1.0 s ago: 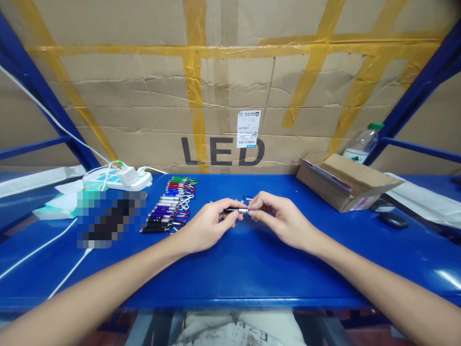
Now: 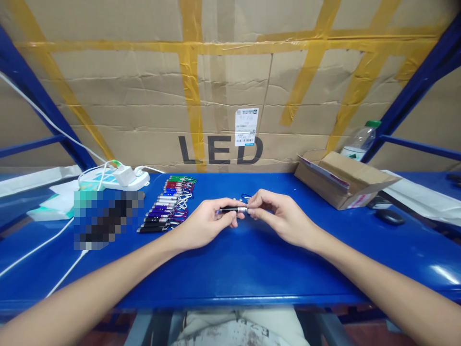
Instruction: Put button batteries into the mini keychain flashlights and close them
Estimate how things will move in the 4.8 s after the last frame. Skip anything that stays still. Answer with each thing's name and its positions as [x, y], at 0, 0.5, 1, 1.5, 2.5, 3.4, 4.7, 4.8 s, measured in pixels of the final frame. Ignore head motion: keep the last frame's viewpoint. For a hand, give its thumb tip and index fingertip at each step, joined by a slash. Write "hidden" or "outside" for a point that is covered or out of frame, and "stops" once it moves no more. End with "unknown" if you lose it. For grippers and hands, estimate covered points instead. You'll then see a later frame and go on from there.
left hand: [239, 213]/[247, 207] [239, 213]/[247, 208] [240, 214]/[248, 208] [240, 215]/[247, 209] [241, 213]/[240, 216] [240, 219]/[241, 220] [239, 215]/[238, 213] [239, 214]/[238, 213]
right hand: [250, 209]/[255, 216] [250, 209]/[254, 215] [249, 209]/[254, 216] [250, 209]/[254, 215] [246, 215]/[251, 219] [244, 218]/[248, 215] [244, 209]/[245, 209] [244, 208]/[246, 209]

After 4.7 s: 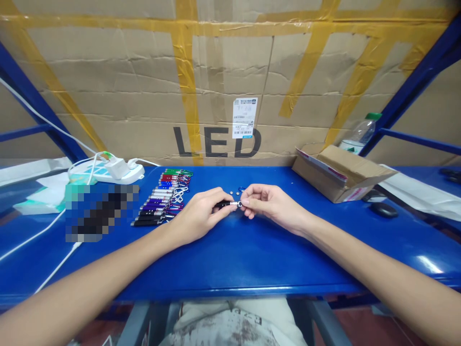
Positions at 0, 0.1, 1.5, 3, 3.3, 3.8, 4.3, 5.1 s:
black mini flashlight body: [225, 204] [225, 203] [225, 225] stops
flashlight end cap with black carabiner: [241, 205] [241, 204] [248, 195] [264, 196] stops
left hand: [235, 208]/[235, 206] [235, 206]/[234, 206] [239, 231]/[236, 228] [237, 232]/[233, 226] [237, 233]/[234, 226] [237, 233]/[231, 225] [235, 228]/[228, 223] [238, 228]/[229, 224]
right hand: [240, 202]/[242, 202] [241, 200]/[242, 202] [247, 190]/[250, 199] [258, 181]/[261, 191] [278, 237]/[281, 212] [262, 233]/[272, 228] [248, 212]/[252, 214] [271, 224]/[271, 223]

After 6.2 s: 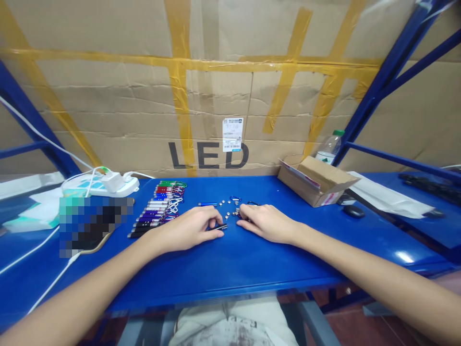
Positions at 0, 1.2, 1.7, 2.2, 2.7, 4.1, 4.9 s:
black mini flashlight body: [218, 227] [216, 227] [217, 228] [217, 228] [217, 226] [229, 218] hidden
silver button battery: [292, 250] [292, 250] [292, 250] [257, 230] [251, 230] hidden [252, 229]
left hand: [224, 233]/[222, 227] [225, 233]/[223, 226] [225, 233]/[221, 227] [225, 232]/[222, 228] [226, 228]/[222, 228] [233, 216]/[227, 213] [224, 208]/[224, 203]
right hand: [238, 222]/[244, 220] [243, 222]/[249, 225] [253, 216]/[260, 220] [257, 226]/[261, 236] [255, 229]/[254, 239] [231, 222]/[233, 227] [325, 171]/[323, 172]

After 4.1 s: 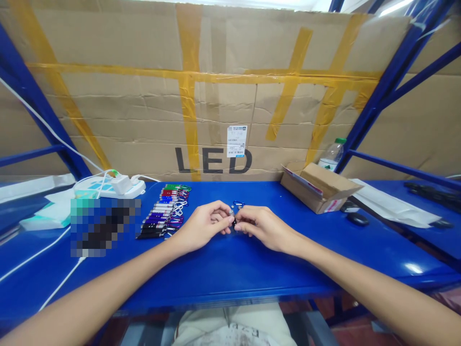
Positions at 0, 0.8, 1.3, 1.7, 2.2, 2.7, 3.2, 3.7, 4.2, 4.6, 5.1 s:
flashlight end cap with black carabiner: [256, 209] [256, 209] [256, 209] [256, 209] [256, 209] [256, 209] [256, 209] [256, 209] [256, 209] [258, 210] [274, 179]
left hand: [237, 220]/[231, 217] [228, 211]/[228, 207] [218, 206]/[218, 208] [218, 207]/[217, 208] [217, 206]/[218, 208] [217, 206]/[217, 209] [217, 206]/[217, 209] [217, 206]/[217, 209] [218, 208]/[217, 210] stops
right hand: [235, 225]/[236, 230] [328, 178]/[326, 178] [253, 234]/[251, 235] [247, 223]/[250, 227] [248, 226]/[243, 230] [253, 232]/[247, 239] [255, 233]/[253, 239] [278, 196]/[277, 199] [302, 172]/[297, 170] [261, 209]/[262, 214] [279, 187]/[279, 190]

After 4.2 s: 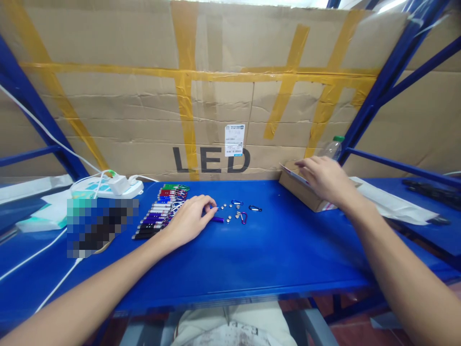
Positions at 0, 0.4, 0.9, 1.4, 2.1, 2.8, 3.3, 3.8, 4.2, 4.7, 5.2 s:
flashlight end cap with black carabiner: [255, 209] [256, 209] [272, 178] hidden hidden hidden hidden hidden hidden hidden hidden
purple mini flashlight body: [217, 220] [217, 220] [217, 220] [217, 220] [215, 209] [214, 208] [216, 211] [221, 214] stops
left hand: [216, 207]/[215, 210] [215, 208]/[213, 212] [216, 208]/[213, 212] [216, 211]/[212, 215] [214, 210]/[214, 210] [220, 213]/[220, 210] [222, 216]/[222, 213] [225, 220]/[224, 215] [227, 218]/[228, 214] [230, 222]/[230, 219] [231, 222]/[232, 219]
right hand: [300, 171]/[295, 169] [260, 208]/[261, 213] [277, 186]/[277, 188] [316, 168]/[314, 166] [228, 221]/[225, 220] [235, 207]/[237, 207] [234, 209]/[235, 210] [231, 212]/[231, 212] [230, 215]/[230, 208] [228, 218]/[234, 213] [228, 218]/[232, 215]

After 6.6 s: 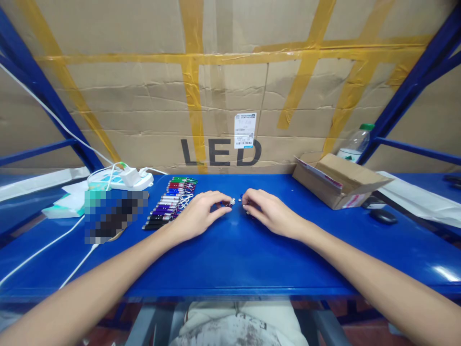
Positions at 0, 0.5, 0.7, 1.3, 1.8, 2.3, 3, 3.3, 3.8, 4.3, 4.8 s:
purple mini flashlight body: [224, 204] [228, 210] [227, 211] [229, 211] [229, 212] [226, 206] [228, 207] [228, 209] [228, 208] [228, 212] [229, 208]
left hand: [231, 208]/[234, 205] [234, 216]/[237, 212] [236, 217]/[237, 214] [236, 217]/[239, 215] [239, 219]/[240, 217] [233, 211]/[236, 208] [235, 214]/[237, 209] [236, 215]/[239, 212] [236, 213]/[239, 210] [238, 216]/[239, 216] [236, 214]/[239, 210]
right hand: [246, 207]/[245, 209] [240, 211]/[237, 210] [239, 210]/[235, 208] [239, 210]/[233, 202] [239, 211]/[233, 201] [251, 197]/[245, 199] [246, 198]/[245, 201] [242, 206]/[240, 204] [243, 205]/[235, 207] [240, 206]/[237, 209] [250, 196]/[243, 198]

